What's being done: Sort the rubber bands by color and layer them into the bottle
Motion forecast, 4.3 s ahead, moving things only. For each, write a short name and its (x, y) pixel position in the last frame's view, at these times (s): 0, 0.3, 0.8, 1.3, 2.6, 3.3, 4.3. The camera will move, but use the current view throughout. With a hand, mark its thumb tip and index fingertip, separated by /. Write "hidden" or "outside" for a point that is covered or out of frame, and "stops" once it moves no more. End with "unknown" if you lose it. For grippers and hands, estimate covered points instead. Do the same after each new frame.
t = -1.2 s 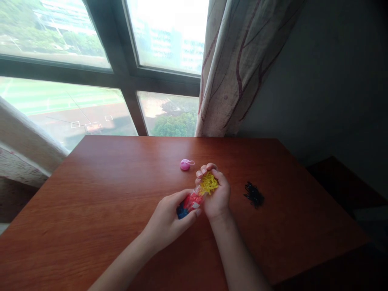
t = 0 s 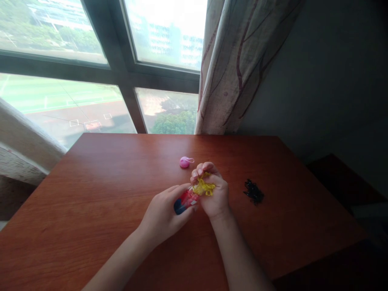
left hand: (192, 206)/(195, 188) (190, 206)/(195, 188) (190, 204)/(194, 187) (190, 205)/(195, 188) (193, 204)/(195, 191) (193, 205)/(197, 189) (195, 206)/(198, 197)
right hand: (203, 180)/(207, 173) (209, 171)/(207, 161) (199, 180)/(204, 169) (205, 178)/(208, 168) (201, 182)/(204, 170) (206, 174)/(207, 173) (206, 178)/(204, 166)

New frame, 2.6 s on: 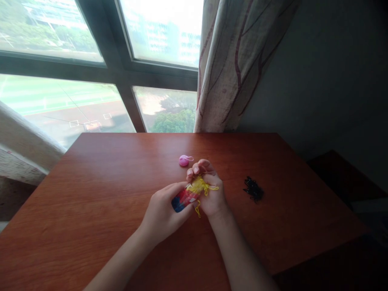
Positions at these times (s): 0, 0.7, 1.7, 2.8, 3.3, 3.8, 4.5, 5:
left hand: (192, 202)/(194, 189) (192, 203)/(196, 187) (194, 204)/(197, 195) (192, 203)/(195, 195) (192, 208)/(197, 195) (194, 210)/(199, 201) (193, 204)/(195, 193) (191, 203)/(194, 194)
right hand: (199, 180)/(203, 168) (205, 172)/(206, 171) (205, 176)/(203, 164) (208, 166)/(207, 168) (213, 163)/(215, 162) (216, 161)/(216, 159) (200, 183)/(199, 163) (202, 178)/(203, 169)

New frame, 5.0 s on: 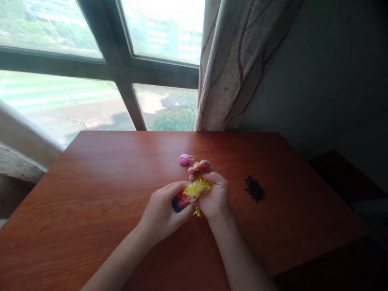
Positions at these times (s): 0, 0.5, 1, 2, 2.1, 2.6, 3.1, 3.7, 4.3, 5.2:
left hand: (192, 203)/(194, 193) (192, 207)/(198, 196) (191, 207)/(197, 196) (190, 208)/(197, 197) (191, 208)/(196, 197) (191, 205)/(195, 191) (192, 201)/(194, 192) (200, 208)/(200, 192) (194, 201)/(195, 184) (193, 200)/(194, 185)
right hand: (203, 177)/(204, 168) (221, 161)/(222, 160) (212, 164)/(212, 158) (212, 168)/(206, 157) (210, 174)/(207, 155) (198, 186)/(200, 166) (209, 169)/(205, 163) (212, 172)/(218, 175) (208, 173)/(205, 167) (217, 196)/(204, 197)

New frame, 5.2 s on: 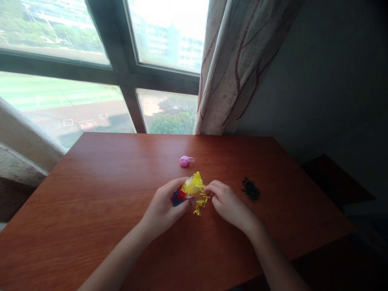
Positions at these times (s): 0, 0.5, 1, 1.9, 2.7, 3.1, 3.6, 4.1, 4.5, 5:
small clear bottle: (184, 192) (184, 192) (184, 192) (190, 195) (189, 195) (187, 193) (183, 185) stops
bunch of yellow rubber bands: (193, 184) (193, 184) (193, 184) (197, 192) (195, 192) (194, 190) (186, 181) stops
left hand: (194, 198)/(194, 185) (193, 198)/(193, 185) (193, 197)/(194, 184) (191, 203)/(196, 187) (191, 201)/(196, 186) (194, 200)/(198, 186) (189, 192)/(189, 178) stops
right hand: (216, 196)/(204, 197) (197, 218)/(198, 201) (205, 198)/(200, 201) (209, 187)/(205, 192) (218, 197)/(199, 184) (216, 187)/(203, 182) (216, 193)/(212, 189) (202, 198)/(200, 199) (196, 194)/(196, 196) (205, 184)/(204, 187)

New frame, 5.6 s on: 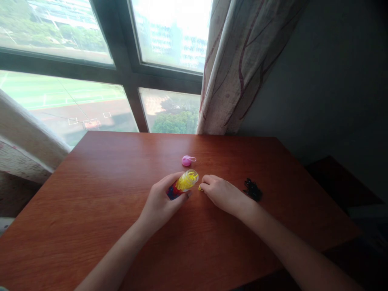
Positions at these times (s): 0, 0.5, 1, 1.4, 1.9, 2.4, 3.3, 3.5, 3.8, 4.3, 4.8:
small clear bottle: (183, 184) (184, 184) (191, 193) (192, 196) (188, 192) (188, 192) (191, 191) (195, 198) (196, 198) (193, 196) (195, 199)
bunch of yellow rubber bands: (187, 181) (187, 181) (195, 190) (196, 194) (190, 191) (190, 191) (191, 189) (197, 196) (197, 195) (195, 193) (196, 199)
left hand: (190, 192)/(188, 177) (190, 192)/(189, 177) (192, 200)/(198, 186) (193, 202)/(199, 188) (191, 198)/(196, 182) (192, 197)/(196, 183) (202, 204)/(201, 186) (204, 208)/(204, 195) (203, 207)/(203, 194) (202, 203)/(202, 193) (199, 207)/(204, 188)
right hand: (207, 189)/(204, 194) (204, 185)/(203, 187) (211, 185)/(213, 186) (207, 190)/(203, 193) (213, 218)/(191, 191) (209, 212)/(193, 188) (212, 196)/(197, 181) (210, 193)/(198, 190) (215, 187)/(205, 187) (212, 199)/(199, 199) (212, 208)/(203, 206)

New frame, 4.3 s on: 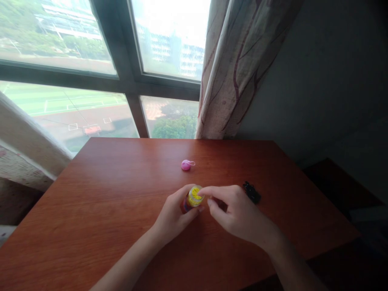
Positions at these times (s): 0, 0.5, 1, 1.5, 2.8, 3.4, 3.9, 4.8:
small clear bottle: (193, 199) (195, 202) (197, 200) (195, 199) (198, 201) (201, 205) (199, 204) (196, 201)
bunch of yellow rubber bands: (195, 196) (195, 202) (198, 198) (197, 196) (201, 200) (203, 205) (199, 204) (196, 200)
bunch of black rubber bands: (252, 192) (252, 192) (252, 192) (252, 192) (269, 182) (251, 177) (231, 172) (234, 174)
right hand: (211, 201)/(198, 201) (211, 211)/(202, 209) (230, 201)/(218, 189) (242, 198)/(241, 180) (261, 171)/(260, 180) (242, 163)/(244, 171) (224, 163)/(223, 169) (226, 167)/(226, 172)

